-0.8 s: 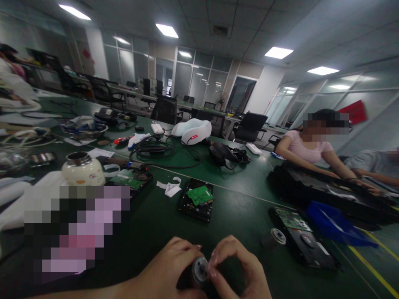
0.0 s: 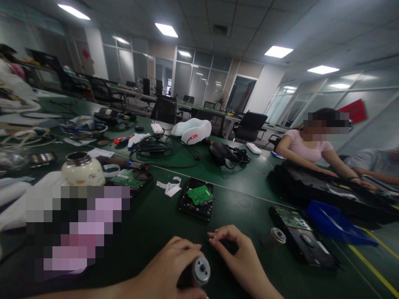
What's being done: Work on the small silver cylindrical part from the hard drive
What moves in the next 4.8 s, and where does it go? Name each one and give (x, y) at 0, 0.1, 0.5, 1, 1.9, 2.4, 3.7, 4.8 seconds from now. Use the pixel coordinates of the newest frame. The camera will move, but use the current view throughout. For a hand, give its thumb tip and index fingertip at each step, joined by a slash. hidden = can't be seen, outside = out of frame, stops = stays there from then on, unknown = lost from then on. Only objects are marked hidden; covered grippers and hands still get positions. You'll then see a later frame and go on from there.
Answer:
tiny metal nut: (209, 238) (208, 239) (207, 251) (205, 266) (208, 237) (210, 234) (202, 267) (202, 268)
right hand: (212, 239)/(214, 241) (210, 243)/(210, 240) (212, 253)/(217, 259) (212, 262)/(215, 263) (211, 237)/(214, 237) (214, 234)/(216, 237) (202, 269)/(199, 265) (206, 293)/(202, 268)

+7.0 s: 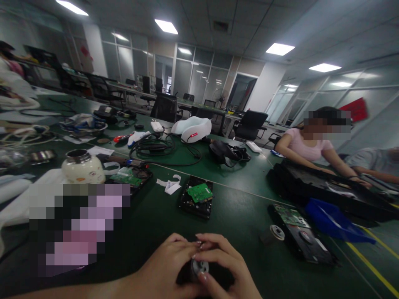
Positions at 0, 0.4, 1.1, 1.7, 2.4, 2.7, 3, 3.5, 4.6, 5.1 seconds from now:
tiny metal nut: (203, 267) (211, 233) (207, 245) (201, 265) (201, 265) (204, 264) (203, 265) (202, 264) (204, 263) (204, 238)
left hand: (202, 292)/(210, 263) outside/(205, 261) outside/(207, 263) (202, 296)/(210, 263) (200, 290)/(209, 267) (204, 295)/(207, 268) (200, 292)/(208, 263) (201, 293)/(206, 267) (202, 292)/(208, 262) outside/(206, 265)
right hand: (202, 272)/(194, 260) (212, 237)/(208, 235) (209, 244)/(204, 241) (203, 265)/(197, 261) (204, 274)/(197, 260) (210, 266)/(208, 260) (204, 273)/(195, 256) (205, 270)/(196, 263) (204, 268)/(195, 262) (207, 240)/(203, 235)

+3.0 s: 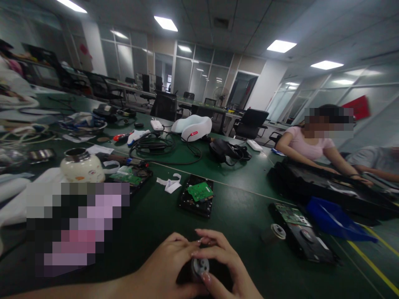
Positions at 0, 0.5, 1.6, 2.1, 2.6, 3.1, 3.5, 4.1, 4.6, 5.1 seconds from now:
tiny metal nut: (203, 265) (203, 264) (204, 262) (205, 237) (203, 239) (202, 260) (203, 262) stops
left hand: (201, 291)/(208, 263) (202, 292)/(206, 266) (202, 291)/(209, 262) outside/(206, 264) outside/(207, 264) (203, 298)/(208, 264) (203, 295)/(210, 264) (201, 290)/(211, 266) (204, 293)/(209, 265) (201, 294)/(209, 267)
right hand: (204, 273)/(195, 255) (206, 270)/(196, 263) (204, 268)/(195, 261) (207, 239)/(204, 235) (208, 244)/(202, 235) (209, 260)/(207, 250) (209, 263)/(205, 257) (211, 278)/(199, 252) (215, 272)/(209, 264) (213, 281)/(205, 248)

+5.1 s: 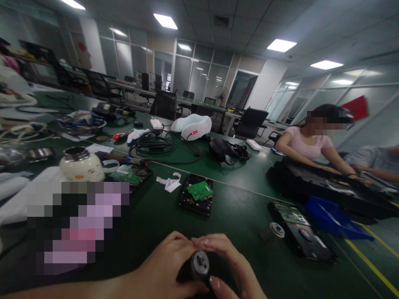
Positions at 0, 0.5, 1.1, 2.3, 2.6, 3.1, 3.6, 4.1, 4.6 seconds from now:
tiny metal nut: (203, 262) (206, 268) (206, 267) (207, 266) (207, 236) (210, 240) (204, 268) stops
right hand: (213, 279)/(205, 246) (211, 280)/(205, 265) (202, 278)/(206, 269) (207, 263)/(214, 265) (211, 239)/(212, 238) (213, 242)/(218, 247) (206, 266)/(215, 278) (204, 264)/(216, 281) (216, 273)/(219, 265)

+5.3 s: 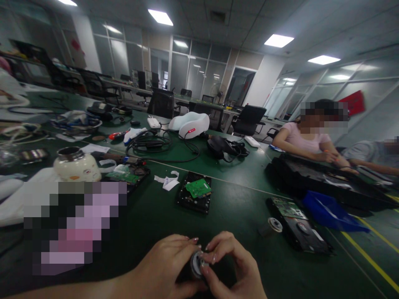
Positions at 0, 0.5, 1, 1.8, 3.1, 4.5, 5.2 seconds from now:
right hand: (209, 265)/(213, 263) (211, 264)/(216, 250) (211, 265)/(207, 252) (199, 263)/(195, 260) (194, 266)/(194, 263) (203, 260)/(213, 264) (201, 267)/(198, 253)

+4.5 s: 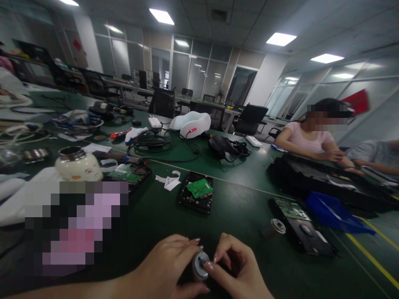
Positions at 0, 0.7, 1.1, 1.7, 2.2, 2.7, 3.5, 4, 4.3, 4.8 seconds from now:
tiny metal nut: (206, 263) (205, 264) (204, 263) (209, 235) (203, 239) (204, 262) stops
left hand: (206, 293)/(205, 256) (202, 289)/(207, 252) (202, 285)/(207, 253) (202, 294)/(205, 252) (202, 294)/(205, 251) (206, 292)/(206, 251) (206, 290)/(207, 256) (207, 292)/(208, 259) (206, 291)/(208, 254) (204, 291)/(207, 256)
right hand: (205, 262)/(215, 266) (203, 269)/(200, 254) (203, 269)/(196, 260) (210, 237)/(206, 237) (205, 241)/(202, 238) (206, 260)/(199, 260) (212, 263)/(207, 265) (213, 264)/(208, 266) (212, 264)/(204, 254) (211, 262)/(206, 260)

